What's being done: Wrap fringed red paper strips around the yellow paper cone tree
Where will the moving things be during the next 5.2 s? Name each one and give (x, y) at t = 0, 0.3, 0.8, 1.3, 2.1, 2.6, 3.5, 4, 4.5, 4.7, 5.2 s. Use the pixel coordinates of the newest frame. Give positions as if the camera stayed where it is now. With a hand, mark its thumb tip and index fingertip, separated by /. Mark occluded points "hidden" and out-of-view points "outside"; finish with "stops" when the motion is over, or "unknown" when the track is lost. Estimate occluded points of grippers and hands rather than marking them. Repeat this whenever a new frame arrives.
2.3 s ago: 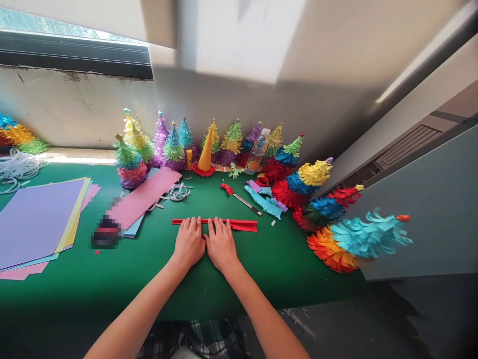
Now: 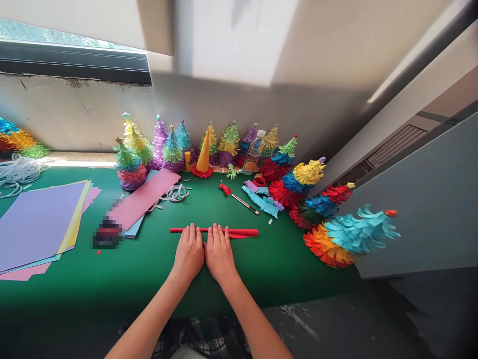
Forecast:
long fringed red paper strip: (214, 231) (215, 234) (215, 238) (215, 240) (215, 249) (212, 219) (211, 223) (212, 225) (212, 227) (212, 229) (212, 232)
left hand: (201, 243)/(202, 229) (199, 248)/(200, 233) (200, 249)/(202, 233) (200, 252)/(202, 240) (193, 251)/(197, 252) (194, 220)/(196, 222) (197, 229)/(199, 217) (197, 234)/(197, 222) (192, 240)/(197, 225) (193, 242)/(198, 227) (191, 244)/(199, 229)
right hand: (205, 240)/(209, 228) (208, 243)/(209, 232) (208, 245)/(209, 231) (211, 250)/(209, 236) (214, 245)/(211, 245) (211, 217)/(209, 220) (205, 231)/(207, 218) (204, 234)/(207, 222) (202, 239)/(206, 224) (202, 240)/(207, 224) (202, 242)/(206, 228)

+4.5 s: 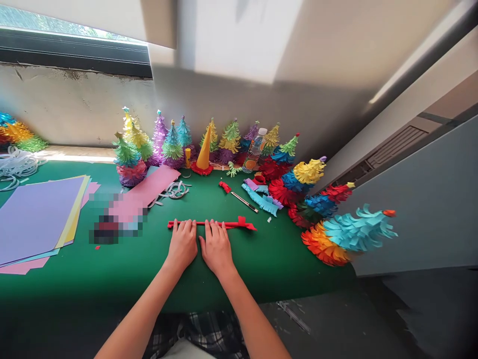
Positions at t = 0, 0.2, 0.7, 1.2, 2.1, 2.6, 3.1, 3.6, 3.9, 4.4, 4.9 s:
long fringed red paper strip: (211, 224) (211, 226) (211, 229) (211, 235) (214, 200) (212, 203) (212, 205) (211, 206) stops
left hand: (191, 237)/(197, 222) (192, 238)/(197, 224) (190, 240)/(198, 226) (191, 241)/(198, 231) (198, 203)/(202, 202) (199, 206)/(203, 206) stops
right hand: (202, 236)/(206, 221) (201, 237)/(207, 221) (201, 239)/(206, 225) (215, 244)/(207, 231) (207, 205)/(206, 202) (210, 203)/(208, 205) (210, 204)/(205, 199) stops

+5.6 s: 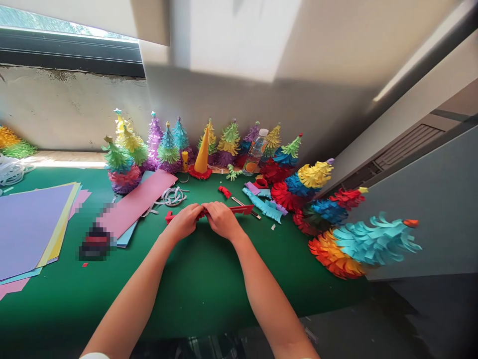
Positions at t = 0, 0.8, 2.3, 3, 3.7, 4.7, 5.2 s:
long fringed red paper strip: (208, 211) (201, 213) (186, 222) (185, 222) (187, 218) stops
left hand: (195, 215)/(204, 215) (185, 214)/(200, 210) (206, 224)/(206, 228) (207, 226)/(207, 230) (209, 223)/(209, 226) (210, 221)/(212, 221) (211, 231)/(213, 219)
right hand: (207, 213)/(201, 206) (218, 211)/(215, 212) (219, 222)/(216, 225) (217, 225)/(217, 230) (221, 222)/(216, 223) (217, 221)/(214, 220) (217, 233)/(213, 219)

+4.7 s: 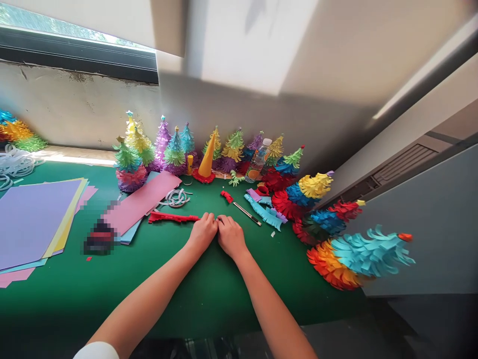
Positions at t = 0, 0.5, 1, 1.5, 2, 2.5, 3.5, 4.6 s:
long fringed red paper strip: (190, 218) (192, 221) (190, 224) (190, 225) (190, 228) (189, 232) (189, 240) (189, 250)
thin wooden stick: hidden (235, 224) (236, 228) (236, 229) (237, 231) hidden hidden (240, 247)
left hand: (212, 223)/(214, 224) (213, 233)/(215, 222) (209, 233)/(210, 223) (208, 234)/(208, 225) (208, 239)/(208, 227) (208, 242)/(207, 229) (207, 249)/(209, 235) (208, 261)/(210, 245)
right hand: (219, 224)/(216, 223) (218, 236)/(215, 222) (218, 238)/(215, 224) (217, 237)/(215, 224) (219, 240)/(215, 228) (222, 240)/(217, 228) (222, 248)/(220, 235) (225, 257)/(219, 243)

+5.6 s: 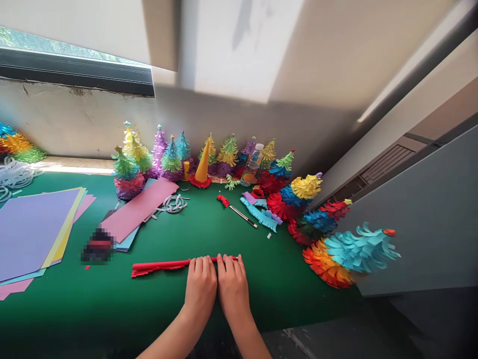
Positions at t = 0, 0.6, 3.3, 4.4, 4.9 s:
thin wooden stick: hidden (241, 263) (239, 254) (238, 254) (243, 254)
left hand: (206, 268)/(209, 257) (205, 273)/(209, 273) (206, 255)/(209, 256) stops

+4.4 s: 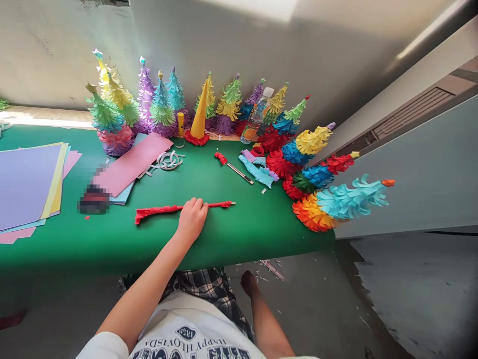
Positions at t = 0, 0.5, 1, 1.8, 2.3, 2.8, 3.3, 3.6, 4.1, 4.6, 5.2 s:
long fringed red paper strip: (181, 208) (182, 207) (183, 207) (187, 179) (183, 181) (183, 182) (182, 187) stops
thin wooden stick: (233, 203) (239, 203) (239, 203) hidden hidden (253, 160) (237, 154) stops
left hand: (202, 208)/(205, 209) (202, 208)/(206, 207) (201, 208)/(205, 208) (202, 182)/(205, 183) (202, 182)/(206, 182) (200, 178)/(207, 173) (204, 176)/(206, 174) (200, 177)/(206, 173) (202, 178)/(207, 171) (199, 179)/(207, 175) (199, 175)/(202, 176)

